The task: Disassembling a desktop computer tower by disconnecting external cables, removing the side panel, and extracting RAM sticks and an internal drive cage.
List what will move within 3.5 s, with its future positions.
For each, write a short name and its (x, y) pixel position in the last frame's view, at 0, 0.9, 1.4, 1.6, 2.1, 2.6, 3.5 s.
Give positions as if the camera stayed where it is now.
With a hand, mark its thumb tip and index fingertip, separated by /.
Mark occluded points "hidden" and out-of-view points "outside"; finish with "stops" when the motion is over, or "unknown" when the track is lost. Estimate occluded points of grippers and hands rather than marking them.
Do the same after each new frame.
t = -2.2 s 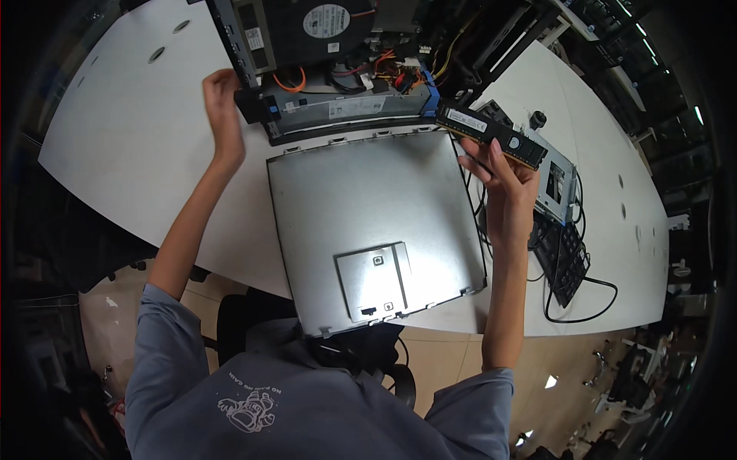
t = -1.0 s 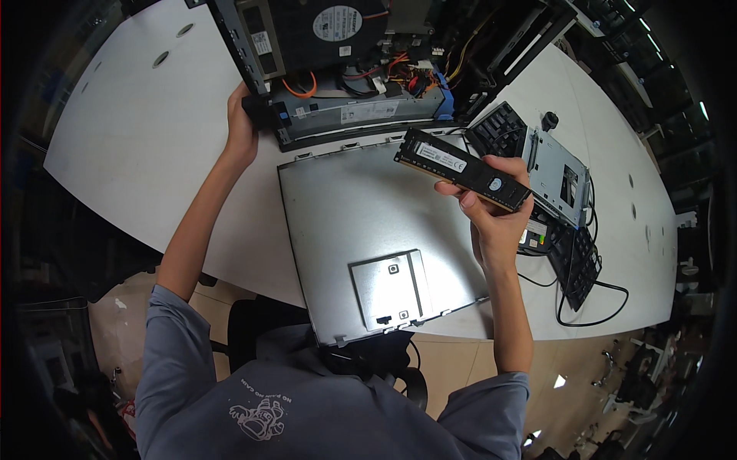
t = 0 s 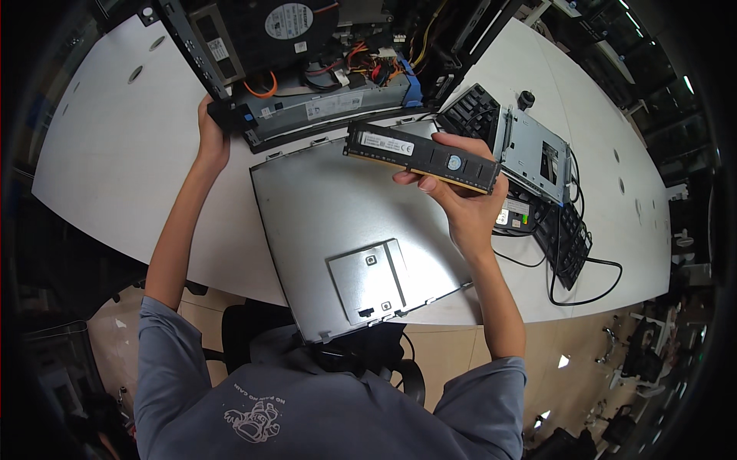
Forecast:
black RAM stick: (421, 156) (417, 160) (419, 161) (430, 151) (441, 134) (450, 138) (463, 139)
right hand: (414, 178)/(429, 137) (405, 188)/(427, 144) (409, 187)/(425, 139) (440, 159)/(431, 128) (458, 131)/(441, 115) (452, 141)/(443, 120) (492, 127)/(452, 109)

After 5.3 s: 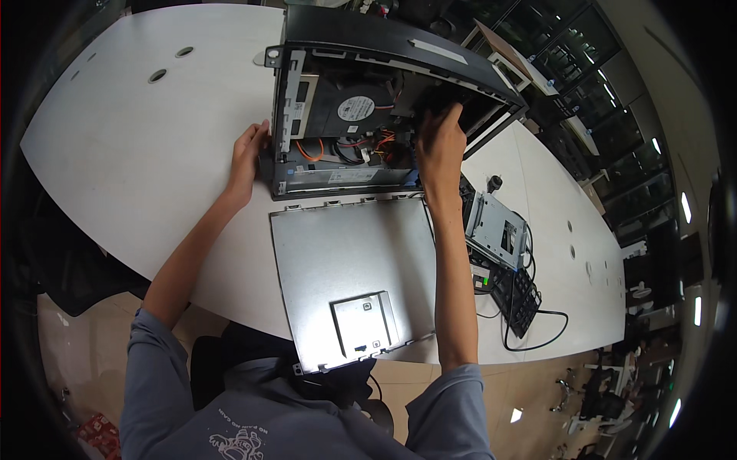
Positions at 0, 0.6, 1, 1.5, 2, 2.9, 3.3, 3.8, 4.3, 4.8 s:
left hand: (264, 119)/(270, 139) (265, 121)/(271, 138) (265, 119)/(271, 137) (352, 205)/(360, 223) (423, 135)/(436, 147) (421, 127)/(433, 134) (418, 126)/(434, 134) (417, 133)/(435, 145) (436, 167)/(448, 190) (432, 148)/(445, 169)
right hand: (428, 116)/(442, 114) (424, 121)/(445, 98) (429, 116)/(451, 105) (478, 96)/(507, 55) (476, 91)/(468, 52) (483, 90)/(470, 52) (483, 88)/(470, 51) (479, 87)/(466, 50) (484, 91)/(475, 54) (491, 90)/(477, 54)

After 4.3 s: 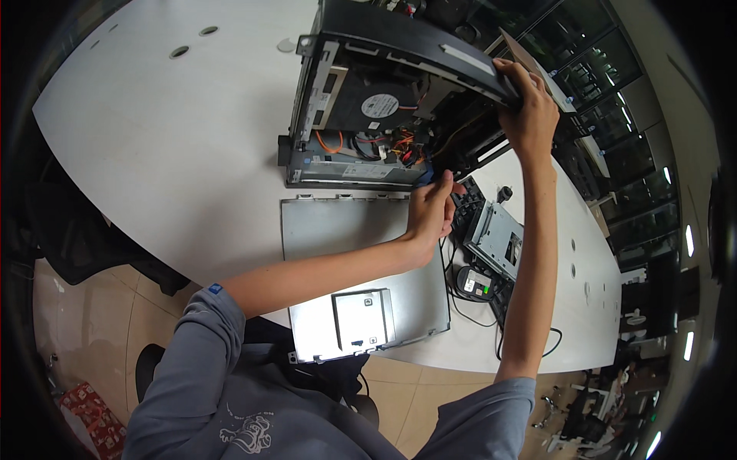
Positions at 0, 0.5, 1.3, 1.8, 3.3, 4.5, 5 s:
left hand: (450, 170)/(459, 194) (448, 150)/(458, 172) (473, 178)/(480, 205) (452, 167)/(439, 156) (472, 183)/(464, 174) (364, 222)/(358, 215) (362, 217)/(357, 202)
right hand: (505, 100)/(500, 62) (512, 100)/(502, 63) (494, 103)/(511, 64) (523, 206)/(533, 209) (501, 219)/(510, 214) (521, 232)/(532, 229) (509, 234)/(519, 225)

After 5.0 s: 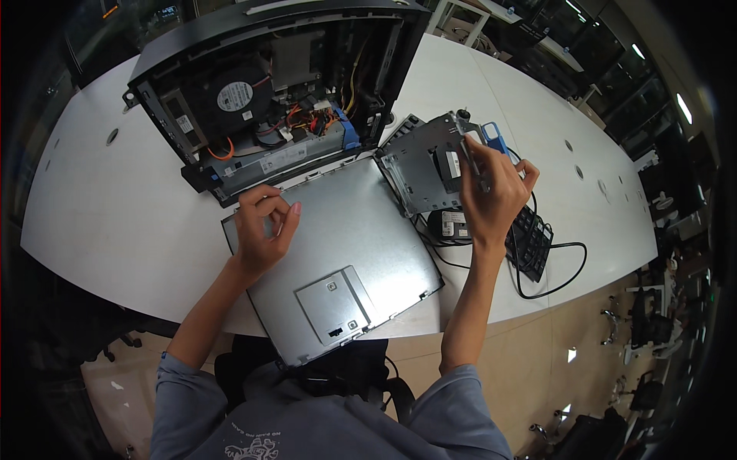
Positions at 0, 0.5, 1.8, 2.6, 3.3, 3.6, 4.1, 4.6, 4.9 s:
metal drive cage with blue handle: (435, 164) (375, 174) (331, 205) (337, 211) (369, 208) (360, 228) (340, 188) (374, 217) (382, 174)
left hand: (296, 205)/(277, 193) (339, 175)/(371, 180) (286, 267)/(294, 178) (401, 261)/(393, 221) (318, 221)/(323, 194) (347, 264)/(327, 213) (261, 193)/(290, 180) (294, 201)/(329, 208) (307, 183)/(353, 247)
right hand: (464, 156)/(469, 141) (382, 198)/(377, 199) (426, 151)/(404, 154) (456, 228)/(435, 199) (484, 201)/(450, 185) (454, 198)/(442, 179) (450, 210)/(460, 171) (411, 210)/(423, 122) (410, 135)/(406, 133)

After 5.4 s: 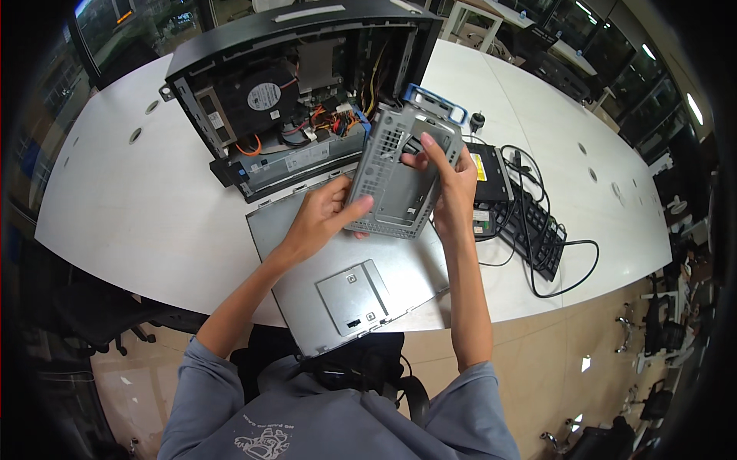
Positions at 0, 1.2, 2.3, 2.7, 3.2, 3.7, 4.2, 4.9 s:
metal drive cage with blue handle: (402, 170) (378, 188) (366, 163) (363, 160) (392, 191) (394, 193) (395, 175) (319, 185)
left hand: (364, 193)/(371, 196) (332, 191)/(349, 240) (317, 175)/(313, 225) (315, 179)/(310, 223) (333, 188)/(358, 226) (326, 187)/(351, 208) (341, 199)/(353, 200) (303, 195)/(347, 237)
right hand: (428, 138)/(429, 139) (413, 168)/(439, 117) (416, 149)/(421, 147) (463, 141)/(421, 141) (467, 144)/(429, 134) (468, 144)/(433, 131) (471, 143)/(418, 125) (371, 183)/(381, 141)

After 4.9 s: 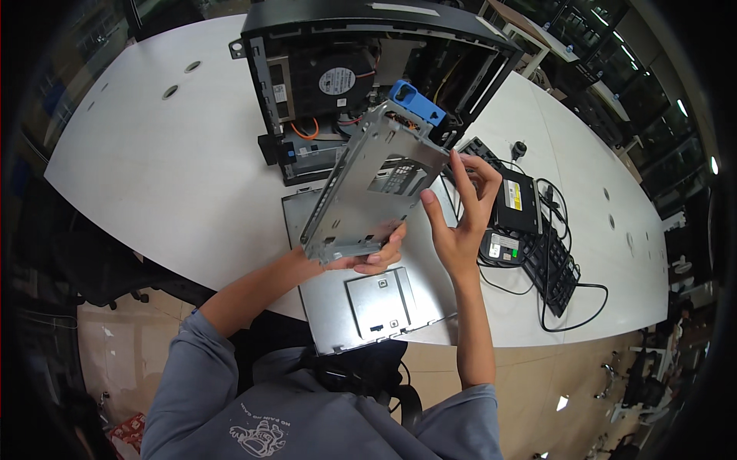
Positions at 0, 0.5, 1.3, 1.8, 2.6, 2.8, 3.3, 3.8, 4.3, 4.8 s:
metal drive cage with blue handle: (374, 184) (379, 182) (427, 186) (384, 202) (425, 179) (429, 178) (431, 119) (426, 136) (425, 143) (425, 163)
left hand: (357, 192)/(392, 241) (387, 206)/(401, 246) (384, 188)/(376, 189) (373, 181)/(405, 218) (363, 160)/(393, 178) (383, 181)/(386, 185) (397, 139)/(391, 144) (392, 154)/(396, 169) (382, 150)/(393, 169) (376, 158)/(392, 179)
right hand: (424, 192)/(445, 154) (443, 178)/(456, 154) (508, 178)/(464, 150) (441, 189)/(482, 144) (468, 169)/(456, 161) (476, 164)/(465, 157) (467, 101)/(476, 94) (468, 105)/(473, 89) (482, 112)/(474, 99) (507, 195)/(539, 172)

